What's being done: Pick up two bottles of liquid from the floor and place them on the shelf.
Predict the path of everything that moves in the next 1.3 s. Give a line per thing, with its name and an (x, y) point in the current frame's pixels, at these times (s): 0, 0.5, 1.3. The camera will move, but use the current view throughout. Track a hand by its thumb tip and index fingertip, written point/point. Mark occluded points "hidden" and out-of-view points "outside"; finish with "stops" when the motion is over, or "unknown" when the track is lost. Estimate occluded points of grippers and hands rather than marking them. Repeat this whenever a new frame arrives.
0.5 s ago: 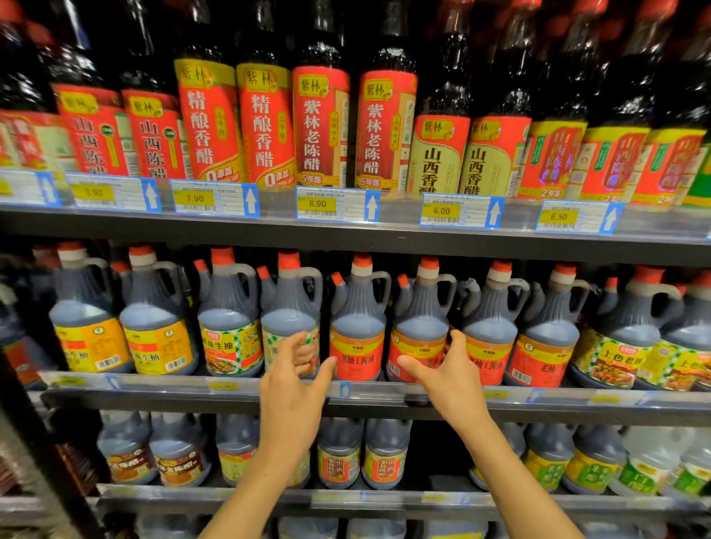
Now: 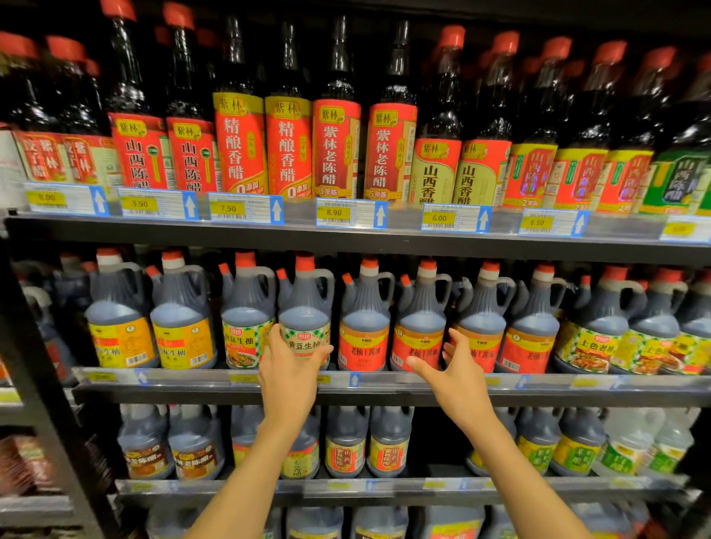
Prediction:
left hand: (331, 343)/(281, 322) (322, 343)/(287, 325) (306, 365)/(284, 335)
right hand: (408, 356)/(446, 324) (404, 358)/(440, 329) (408, 364)/(435, 341)

